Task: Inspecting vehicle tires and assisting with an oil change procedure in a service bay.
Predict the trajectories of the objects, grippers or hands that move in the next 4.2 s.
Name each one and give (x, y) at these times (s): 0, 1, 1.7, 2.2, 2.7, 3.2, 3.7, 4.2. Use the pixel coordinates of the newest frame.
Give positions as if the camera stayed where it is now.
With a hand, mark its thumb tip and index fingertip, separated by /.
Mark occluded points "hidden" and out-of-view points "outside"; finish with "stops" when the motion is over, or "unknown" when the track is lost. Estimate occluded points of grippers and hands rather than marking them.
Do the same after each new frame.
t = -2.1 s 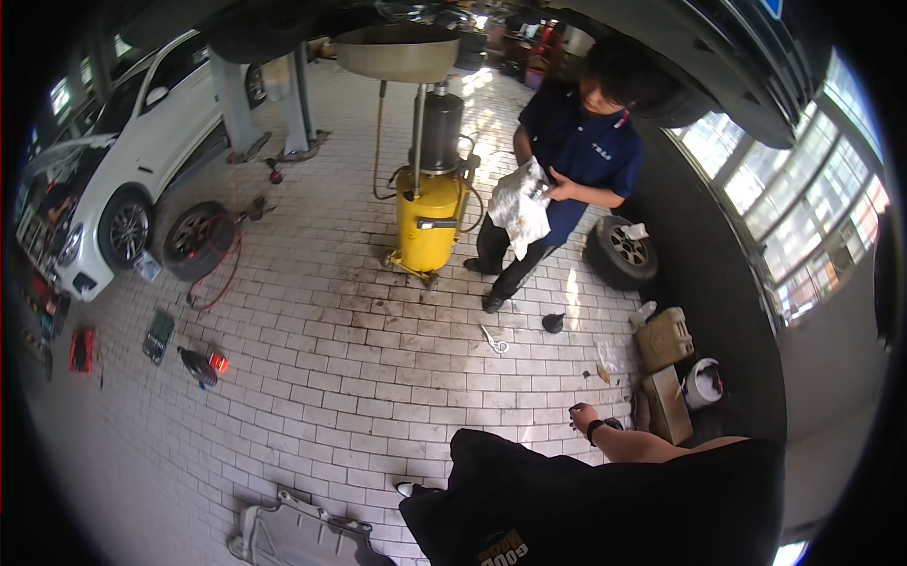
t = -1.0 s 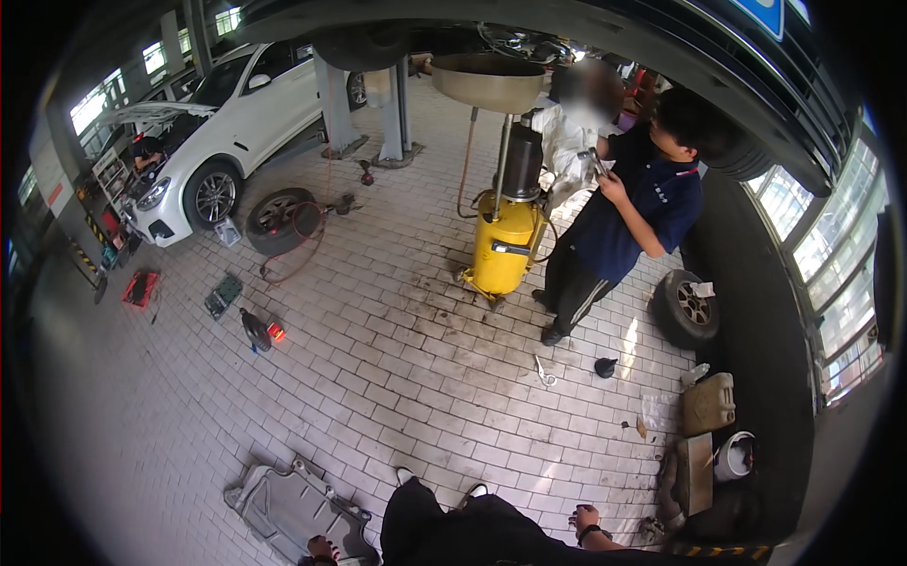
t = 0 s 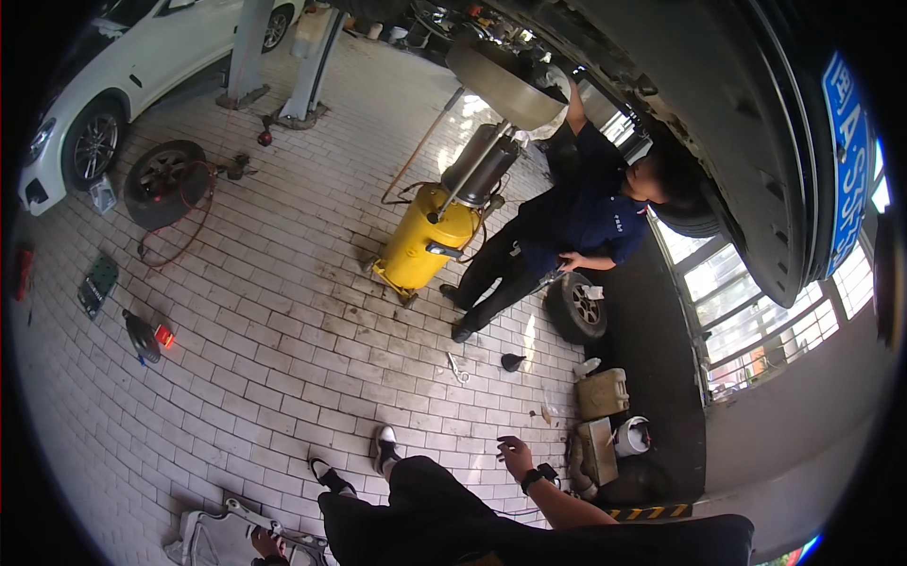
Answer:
left hand: (260, 529)/(259, 526) (236, 510)/(243, 500) (252, 524)/(252, 521) (258, 515)/(257, 511) (262, 519)/(259, 516) (276, 528)/(275, 526) (285, 536)/(283, 535) (276, 531)/(271, 528)
right hand: (502, 447)/(499, 442) (479, 454)/(476, 450) (475, 443)/(472, 439) (486, 440)/(483, 438) (494, 446)/(491, 444) (496, 438)/(493, 436) stops

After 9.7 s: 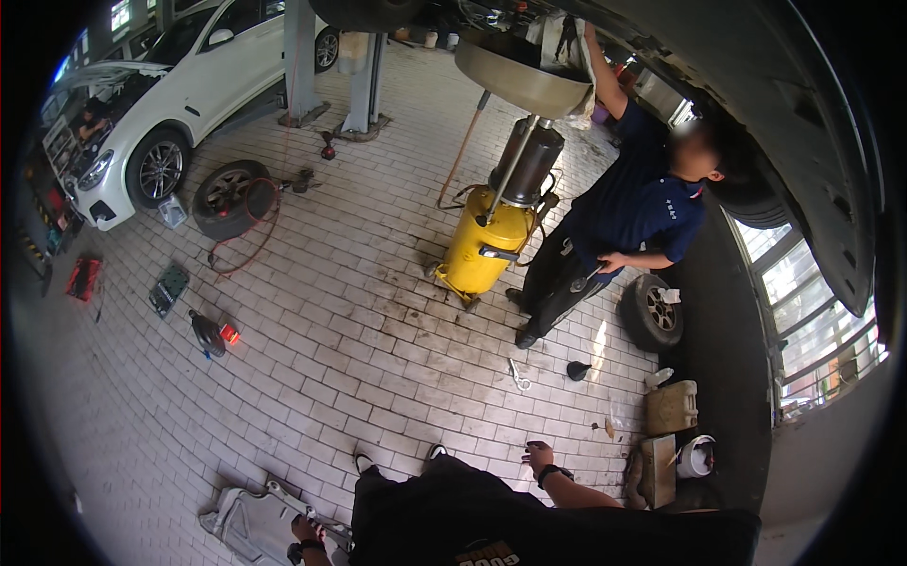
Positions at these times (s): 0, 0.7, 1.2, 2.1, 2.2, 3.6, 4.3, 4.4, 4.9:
left hand: (303, 518)/(301, 518) (311, 509)/(318, 508) (320, 523)/(323, 522) (309, 497)/(305, 493) (307, 500)/(303, 495) (306, 498)/(302, 493) (307, 495)/(305, 490) (306, 492)/(304, 489) (318, 483)/(319, 480)
right hand: (530, 446)/(528, 444) (537, 437)/(536, 434) (534, 422)/(532, 421) (540, 439)/(538, 436) (537, 438)/(535, 435) (538, 455)/(535, 452) (539, 457)/(536, 454) (539, 457)/(536, 454) (551, 461)/(549, 458)

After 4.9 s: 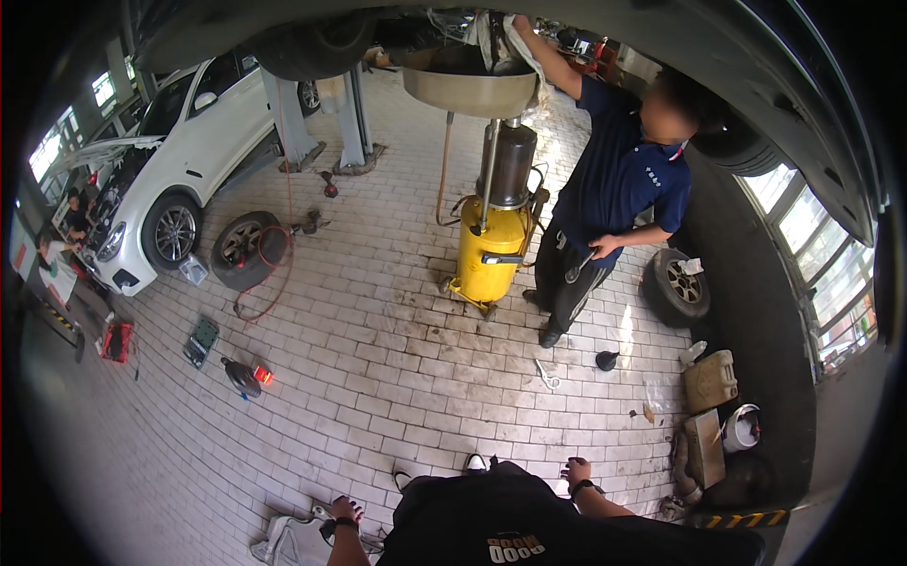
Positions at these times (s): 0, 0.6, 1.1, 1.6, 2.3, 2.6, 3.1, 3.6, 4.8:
left hand: (346, 500)/(347, 498) (370, 503)/(361, 493) (337, 475)/(336, 473) (342, 483)/(341, 481) (354, 531)/(355, 531) (377, 551)/(378, 551) (385, 555)/(384, 552) (390, 549)/(388, 547) outside
right hand: (571, 461)/(570, 458) (582, 457)/(580, 456) (575, 469)/(572, 469) (578, 473)/(575, 473) (594, 520)/(591, 517) (622, 546)/(618, 544) (634, 522)/(632, 517) (630, 548)/(628, 546) (659, 514)/(657, 511)

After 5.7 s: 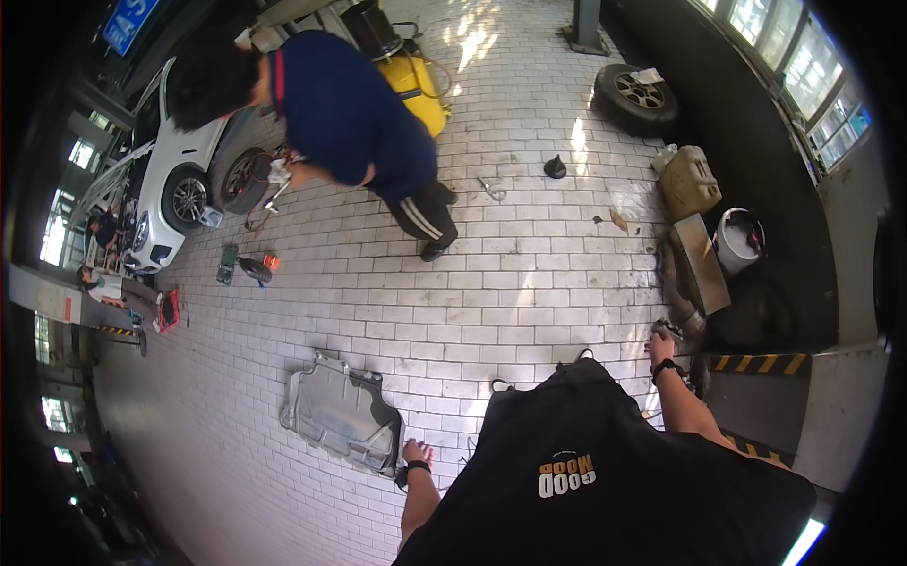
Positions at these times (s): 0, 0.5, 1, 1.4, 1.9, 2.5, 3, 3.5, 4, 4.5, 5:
left hand: (413, 440)/(413, 438) (461, 391)/(459, 389) (472, 358)/(469, 356) (493, 258)/(486, 263) (477, 261)/(473, 271) (519, 241)/(507, 249) (529, 288)/(518, 297) (519, 303)/(512, 308) (547, 344)/(545, 345) (550, 315)/(542, 319) (547, 307)/(541, 313)
right hand: (656, 334)/(653, 330) (702, 371)/(700, 369) (708, 353)/(705, 350) (730, 320)/(728, 319) (715, 298)/(712, 299) (721, 218)/(719, 219) (716, 213)/(713, 213) (709, 211)/(707, 213) (671, 167)/(667, 167) (683, 185)/(681, 186) (686, 193)/(684, 195)

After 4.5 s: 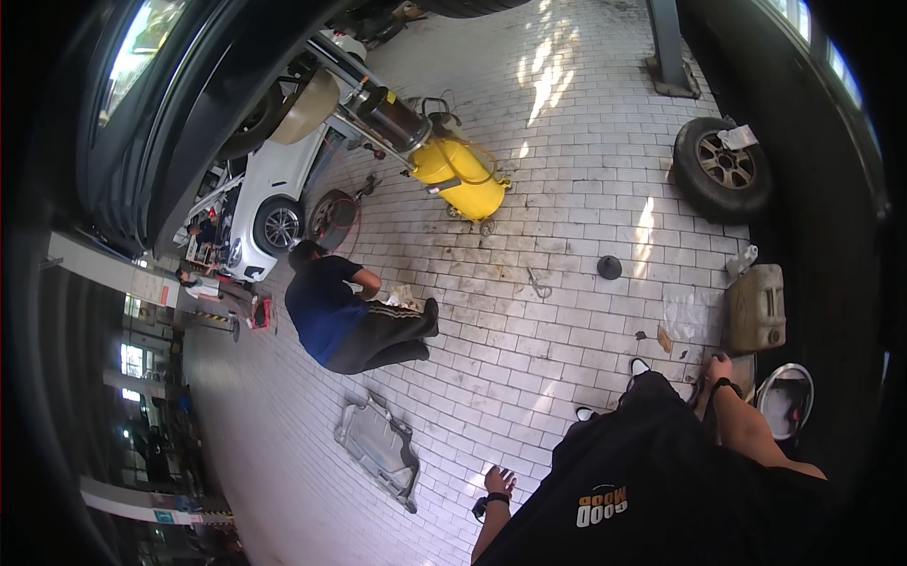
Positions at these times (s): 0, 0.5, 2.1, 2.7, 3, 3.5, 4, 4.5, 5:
left hand: (497, 469)/(496, 466) (495, 464)/(495, 462) (496, 464)/(496, 461) (494, 462)/(493, 461) (495, 464)/(495, 462) (500, 464)/(501, 464) (507, 471)/(507, 470) (501, 475)/(502, 472) (495, 450)/(497, 448)
right hand: (716, 357)/(715, 354) (715, 367)/(716, 364) (710, 366)/(711, 363) (710, 366)/(711, 363) (709, 362)/(709, 360) (712, 360)/(712, 357) (712, 347)/(711, 344) (708, 349)/(708, 346) (718, 378)/(719, 375)

